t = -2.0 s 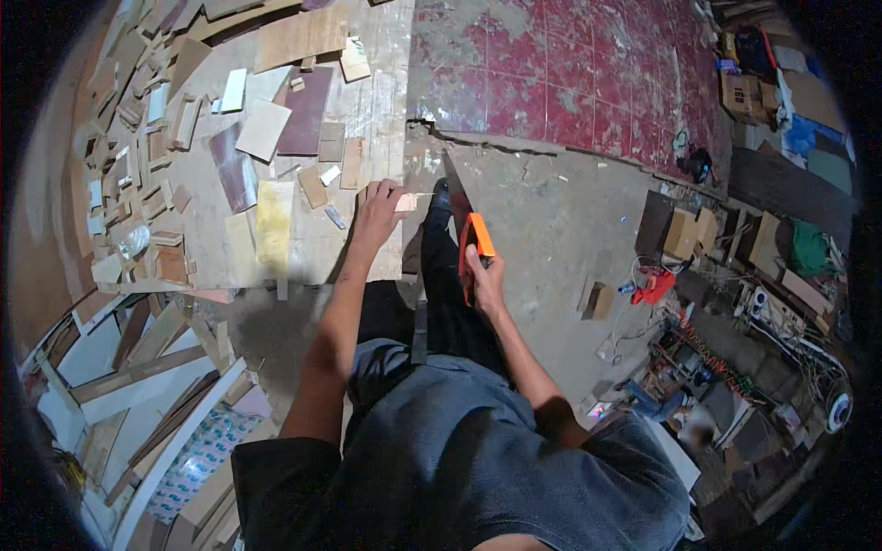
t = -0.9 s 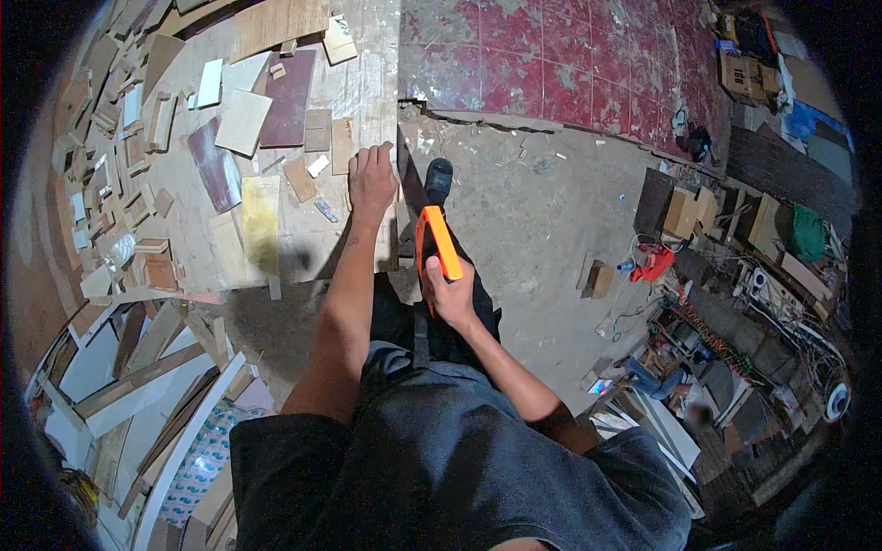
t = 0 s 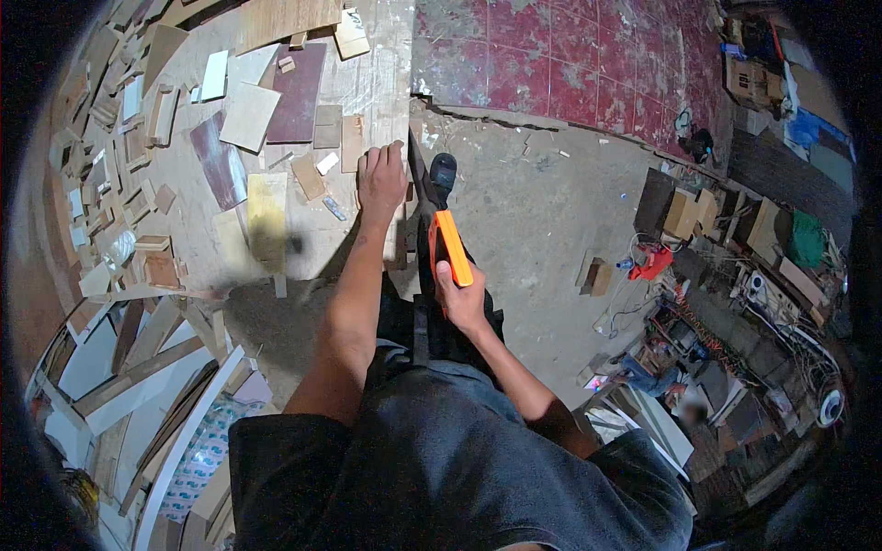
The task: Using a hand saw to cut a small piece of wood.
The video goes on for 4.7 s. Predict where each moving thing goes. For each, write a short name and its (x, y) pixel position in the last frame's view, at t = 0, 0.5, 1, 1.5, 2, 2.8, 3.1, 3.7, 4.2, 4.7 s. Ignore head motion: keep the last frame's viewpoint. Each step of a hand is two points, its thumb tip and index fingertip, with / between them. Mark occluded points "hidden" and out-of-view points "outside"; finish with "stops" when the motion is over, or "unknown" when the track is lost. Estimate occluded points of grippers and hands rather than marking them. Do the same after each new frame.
right hand: (437, 263)/(438, 274) (430, 264)/(438, 280) (434, 252)/(435, 253) (432, 247)/(434, 266) (416, 240)/(420, 260) (432, 243)/(436, 270) (446, 223)/(447, 252) (445, 264)/(449, 289) (440, 256)/(445, 281) (443, 231)/(446, 261)

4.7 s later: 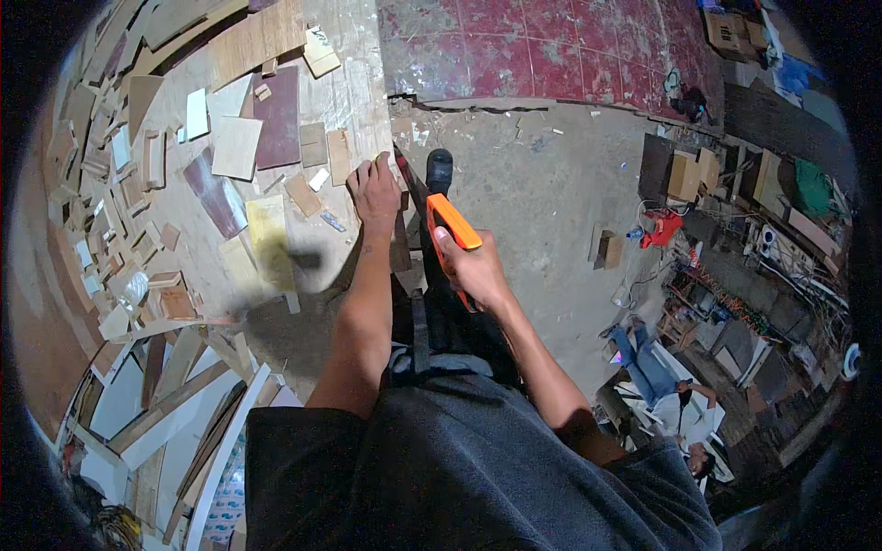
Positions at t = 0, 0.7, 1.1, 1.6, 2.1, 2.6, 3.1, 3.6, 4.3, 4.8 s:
hand saw with orange handle: (427, 201) (425, 202) (447, 210) (429, 216) (425, 220) (426, 221) (435, 220) (427, 221) (419, 197) (429, 225)
right hand: (438, 230)/(445, 258) (432, 241)/(441, 266) (448, 255)/(452, 279) (429, 260)/(436, 284) (424, 263)/(434, 288) (424, 265)/(433, 288) (434, 265)/(441, 290) (426, 265)/(436, 288) (420, 234)/(429, 256) (423, 271)/(432, 292)

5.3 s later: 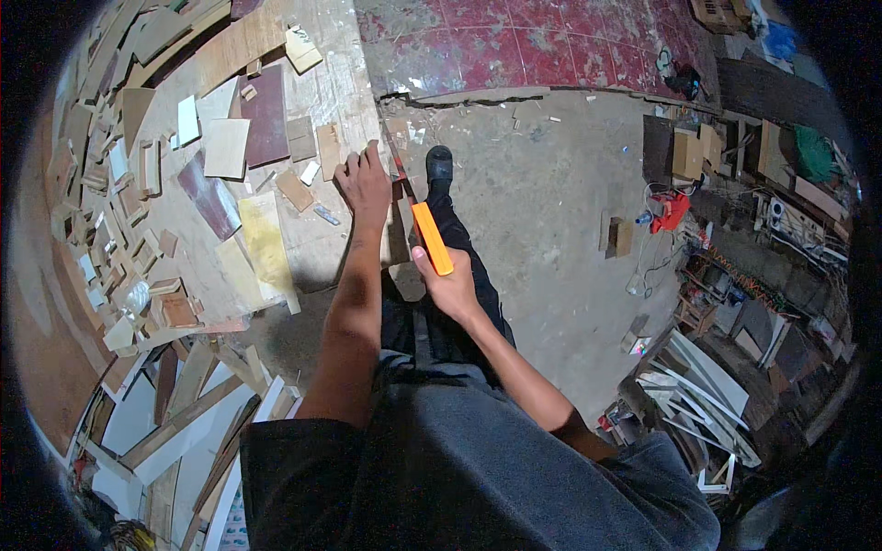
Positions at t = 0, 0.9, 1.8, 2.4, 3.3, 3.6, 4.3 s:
hand saw with orange handle: (415, 204) (417, 194) (415, 198) (415, 187) (420, 160) (409, 157) (397, 166)
right hand: (415, 247)/(427, 274) (415, 238)/(427, 264) (411, 250)/(432, 271) (414, 236)/(433, 252) (418, 189)/(432, 206) (404, 204)/(422, 209) (403, 214)/(409, 215)

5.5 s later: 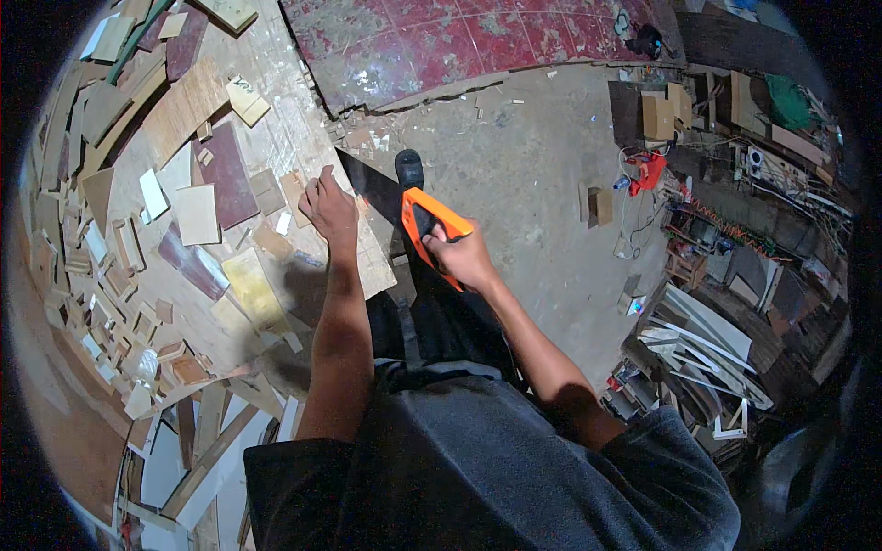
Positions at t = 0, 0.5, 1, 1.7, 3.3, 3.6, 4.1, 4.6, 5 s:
hand saw with orange handle: (405, 204) (365, 199) (405, 245) (367, 166) (434, 272) (450, 271) (466, 246) (431, 210) (399, 242)
small light wood strip: hidden hidden (359, 207) hidden (397, 309) (414, 302) (374, 294) (351, 206) (354, 208)
left hand: (335, 187)/(329, 166) (334, 185)/(325, 167) (332, 185)/(328, 168) (332, 179)/(327, 166) (385, 310)/(386, 295) (394, 297)/(397, 286) (366, 285)/(367, 281) (353, 197)/(339, 196) (348, 193)/(339, 198)
right hand: (425, 240)/(436, 244) (383, 247)/(387, 244) (423, 282)/(428, 282) (363, 197)/(371, 193) (451, 313)/(457, 306) (468, 316)/(474, 309) (485, 305)/(501, 297) (444, 250)/(459, 258) (409, 286)/(421, 297)

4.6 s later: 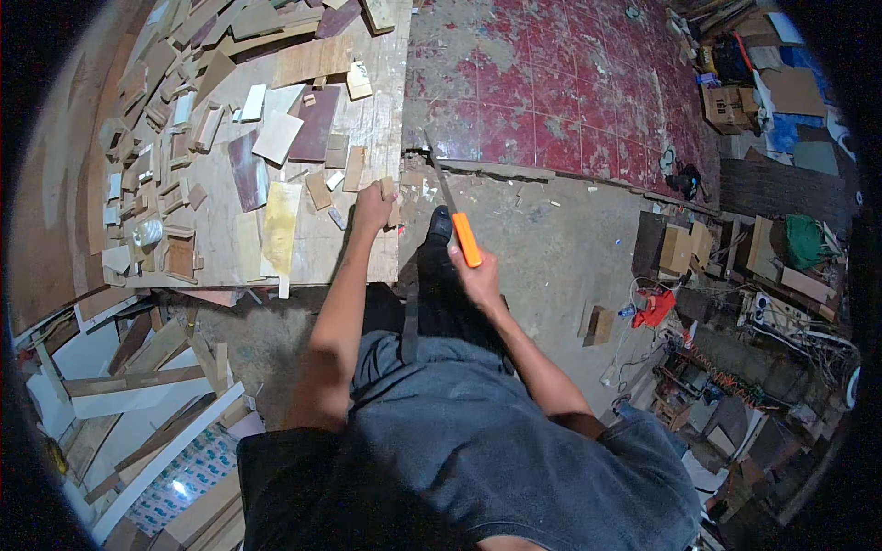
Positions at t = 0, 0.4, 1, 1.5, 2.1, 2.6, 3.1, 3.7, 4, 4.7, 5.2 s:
hand saw with orange handle: (455, 212) (418, 232) (409, 218) (420, 214) (406, 202) (428, 213) (426, 215) (426, 207) (430, 213) (437, 217) (426, 199)
small light wood strip: (391, 201) (393, 204) (397, 197) (399, 201) (392, 189) (407, 199) (408, 205) (411, 204) (405, 202) (401, 213) (401, 251)
left hand: (396, 193)/(386, 190) (394, 188)/(384, 191) (400, 187)/(388, 190) (396, 191)/(384, 195) (397, 194)/(387, 200) (408, 197)/(400, 202) (404, 205)/(394, 211) (411, 209)/(402, 213) (407, 209)/(397, 212) (397, 204)/(390, 207) (405, 233)/(414, 228)
right hand: (452, 247)/(461, 264) (411, 270)/(416, 287) (397, 253)/(403, 272) (408, 246)/(412, 262) (392, 236)/(398, 254) (411, 251)/(415, 269) (410, 243)/(416, 257) (411, 244)/(416, 261) (416, 254)/(420, 270) (425, 254)/(429, 269) (413, 243)/(419, 240)

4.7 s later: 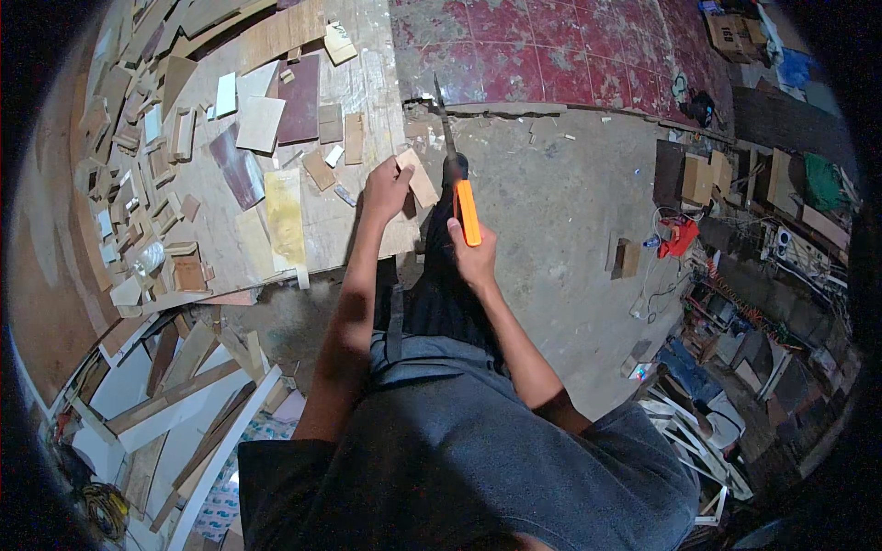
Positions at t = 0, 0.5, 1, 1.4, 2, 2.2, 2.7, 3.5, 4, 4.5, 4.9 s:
hand saw with orange handle: (459, 179) (445, 163) (451, 161) (450, 170) (459, 174) (458, 179) (460, 179) (453, 159) (453, 153) (458, 157) (463, 160)
small light wood strip: (418, 178) (425, 223) (429, 230) (431, 224) (442, 219) (445, 215) (449, 201) (442, 190) (437, 179) (427, 177) (426, 190)
left hand: (412, 169)/(404, 173) (427, 204)/(436, 195) (431, 211)/(434, 208) (433, 207)/(438, 203) (443, 203)/(446, 199) (446, 198)/(449, 191) (449, 185)/(447, 176) (438, 175)/(431, 173) (435, 168)/(422, 171) (413, 166)/(412, 167) (408, 184)/(405, 185)
right hand: (452, 221)/(457, 236) (438, 213)/(444, 208) (452, 206)/(460, 210) (445, 219)/(455, 214) (456, 224)/(461, 222) (458, 228)/(464, 226) (464, 213)/(465, 212) (458, 198)/(466, 201) stops

